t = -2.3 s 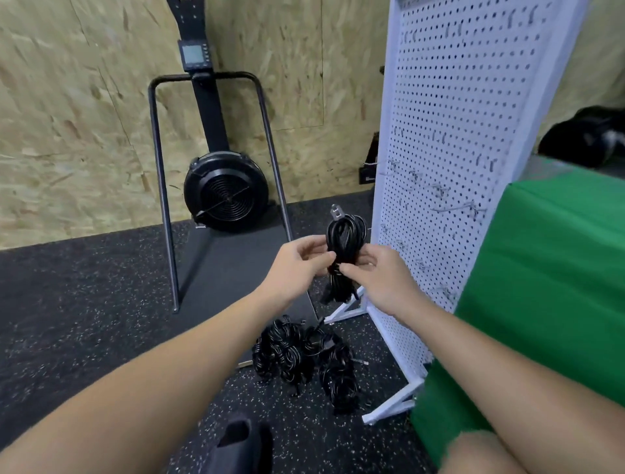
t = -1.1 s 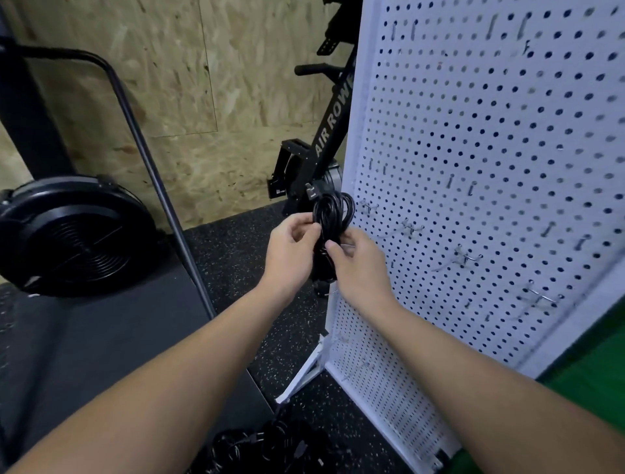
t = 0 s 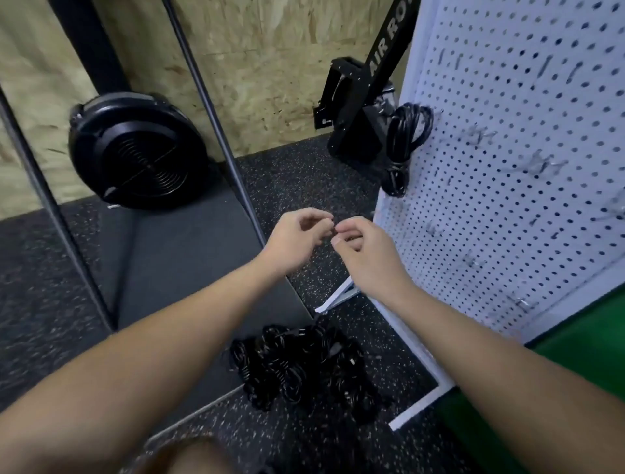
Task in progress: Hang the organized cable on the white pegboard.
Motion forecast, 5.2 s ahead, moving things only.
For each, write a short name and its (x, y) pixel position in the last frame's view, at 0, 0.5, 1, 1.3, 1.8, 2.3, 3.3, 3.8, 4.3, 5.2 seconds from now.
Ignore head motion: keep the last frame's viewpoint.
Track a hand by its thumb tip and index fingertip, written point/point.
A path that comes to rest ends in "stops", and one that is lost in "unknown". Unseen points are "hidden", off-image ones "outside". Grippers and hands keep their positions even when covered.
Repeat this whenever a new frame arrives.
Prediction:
black cable bundle with dangling connector: (298, 357) (271, 354) (272, 357) (275, 337) (377, 252) (420, 182) (450, 164) (445, 149) stops
thick black cable bundle with loop: hidden hidden hidden hidden hidden hidden hidden (264, 381) (242, 369) (256, 337)
left hand: (330, 224)/(333, 223) (271, 359)/(261, 366) (278, 362)/(265, 366) (281, 339)/(273, 339) (366, 249)/(359, 261) (404, 177)/(414, 192) (436, 163)/(447, 175) (320, 270)/(322, 271) (239, 367)/(234, 385) (244, 353)/(242, 342)
right hand: (336, 238)/(337, 230) (286, 364)/(294, 351) (286, 374)/(289, 359) (288, 347)/(290, 332) (377, 267)/(385, 247) (423, 202)/(444, 174) (459, 197)/(478, 183) (334, 293)/(330, 291) (258, 371)/(259, 364) (244, 347)/(257, 337)

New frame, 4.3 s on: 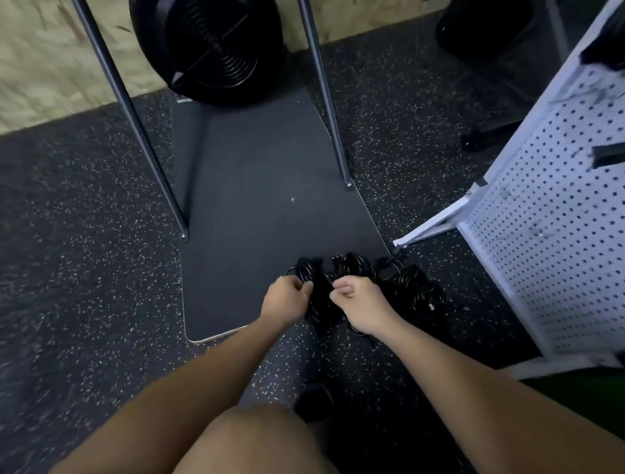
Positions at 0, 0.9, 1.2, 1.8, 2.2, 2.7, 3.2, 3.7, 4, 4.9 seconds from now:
thick black cable bundle with loop: (314, 288) (338, 259) (465, 208) outside outside outside outside stops
large black cable bundle: hidden hidden hidden hidden hidden hidden hidden (340, 290) (340, 295) (556, 289)
left hand: (310, 284)/(304, 301) (320, 272)/(319, 260) (421, 230)/(424, 222) outside outside outside (460, 263)/(465, 266) (339, 302)/(334, 301) (353, 297)/(346, 300) outside
right hand: (331, 294)/(332, 286) (323, 267)/(338, 258) (430, 236)/(454, 207) outside outside outside (479, 294)/(477, 291) (358, 310)/(356, 292) (364, 314)/(352, 291) outside

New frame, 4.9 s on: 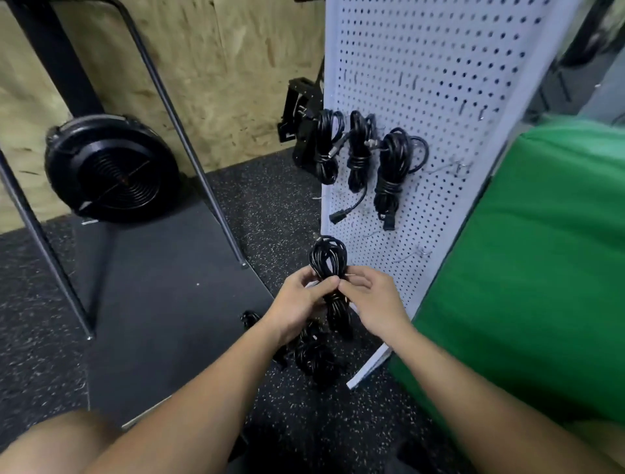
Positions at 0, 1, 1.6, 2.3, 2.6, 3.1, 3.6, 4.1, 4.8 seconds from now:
large black cable bundle: (332, 281) (420, 202) (428, 203) stops
short black cable bundle: hidden hidden hidden (259, 328) (259, 332) (284, 322) (354, 307) (390, 283) (402, 270)
left hand: (339, 279)/(338, 274) (414, 180)/(420, 172) (369, 233)/(373, 228) (261, 340)/(254, 340) (260, 338)/(255, 344) (284, 331)/(277, 328) (350, 308)/(346, 300) (382, 279)/(385, 275) (338, 311)/(338, 314)
right hand: (339, 281)/(340, 271) (422, 202)/(439, 192) (380, 296)/(379, 288) (275, 341)/(274, 327) (269, 341)/(270, 328) (289, 332)/(294, 319) (358, 312)/(366, 305) (401, 286)/(402, 282) (365, 335)/(361, 327)

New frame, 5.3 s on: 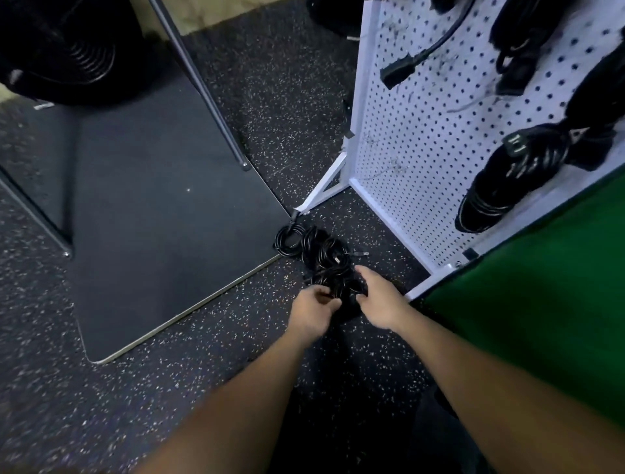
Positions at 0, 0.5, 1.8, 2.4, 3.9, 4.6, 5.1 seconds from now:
small black cable coil with plug: (344, 288) (353, 290) (450, 132) (464, 121) stops
loose thin black cable coil: (330, 259) (330, 259) hidden hidden (337, 189) (389, 111) (397, 87)
left hand: (340, 302)/(331, 294) (341, 296)/(335, 290) (426, 119)/(432, 106) (346, 219)/(344, 212) (317, 180)/(320, 171) (369, 92)/(375, 80) (376, 63)/(387, 57)
right hand: (359, 295)/(358, 264) (365, 293)/(362, 279) (421, 190)/(454, 163) (371, 251)/(372, 237) (354, 203)/(365, 182) (414, 125)/(428, 111) (407, 113)/(436, 87)

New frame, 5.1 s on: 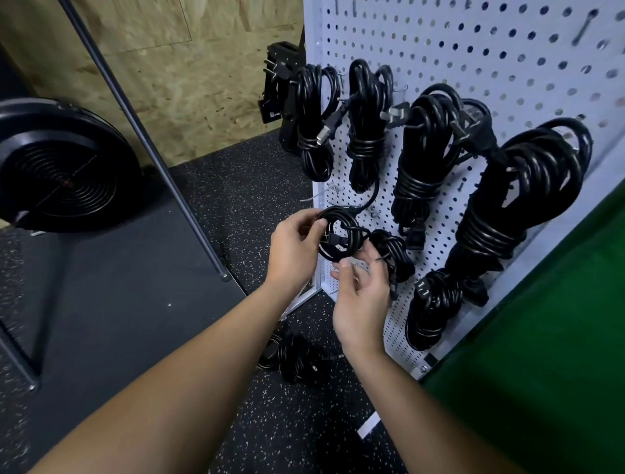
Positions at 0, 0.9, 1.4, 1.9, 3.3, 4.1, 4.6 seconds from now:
loose thin black cable coil: (340, 234) (338, 222) (344, 248) (358, 242) (348, 256) (333, 251) (344, 230)
left hand: (321, 221)/(329, 216) (314, 208)/(322, 211) (328, 231)/(335, 232) (350, 223)/(350, 224) (341, 254)/(335, 243) (311, 253)/(316, 237) (321, 215)/(332, 229)
right hand: (347, 259)/(367, 238) (332, 260)/(361, 229) (337, 279)/(373, 258) (353, 268)/(368, 263) (348, 274)/(345, 276) (327, 269)/(322, 262) (343, 246)/(338, 252)

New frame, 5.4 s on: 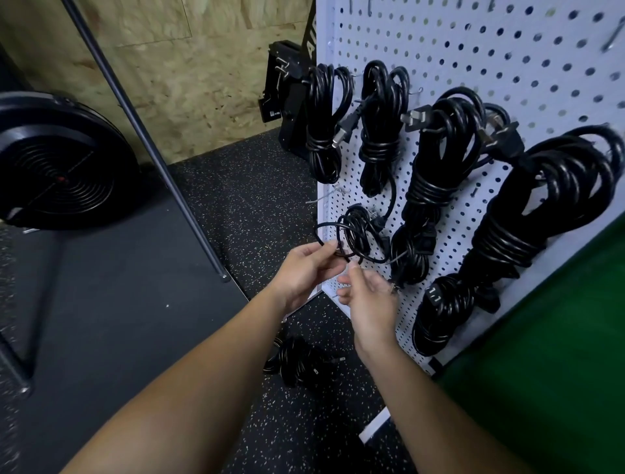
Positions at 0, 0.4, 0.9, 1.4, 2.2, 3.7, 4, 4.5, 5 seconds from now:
loose thin black cable coil: (355, 233) (358, 232) (367, 237) (358, 238) (354, 235) stops
small round black cable coil: hidden hidden hidden hidden (309, 364) (291, 265) (298, 217) (321, 215) (322, 205)
left hand: (337, 245)/(342, 256) (338, 219)/(343, 245) (357, 257)/(362, 282) (342, 246)/(359, 290) (291, 351)/(291, 358) (271, 268)/(275, 255) (275, 213)/(280, 209) (302, 212)/(310, 216) (265, 308)/(269, 313)
right hand: (354, 266)/(344, 277) (363, 259)/(345, 269) (373, 277)/(359, 285) (356, 277)/(352, 281) (323, 362)/(319, 341) (300, 265)/(311, 258) (304, 224)/(323, 217) (302, 262)/(332, 236) (317, 357)/(314, 338)

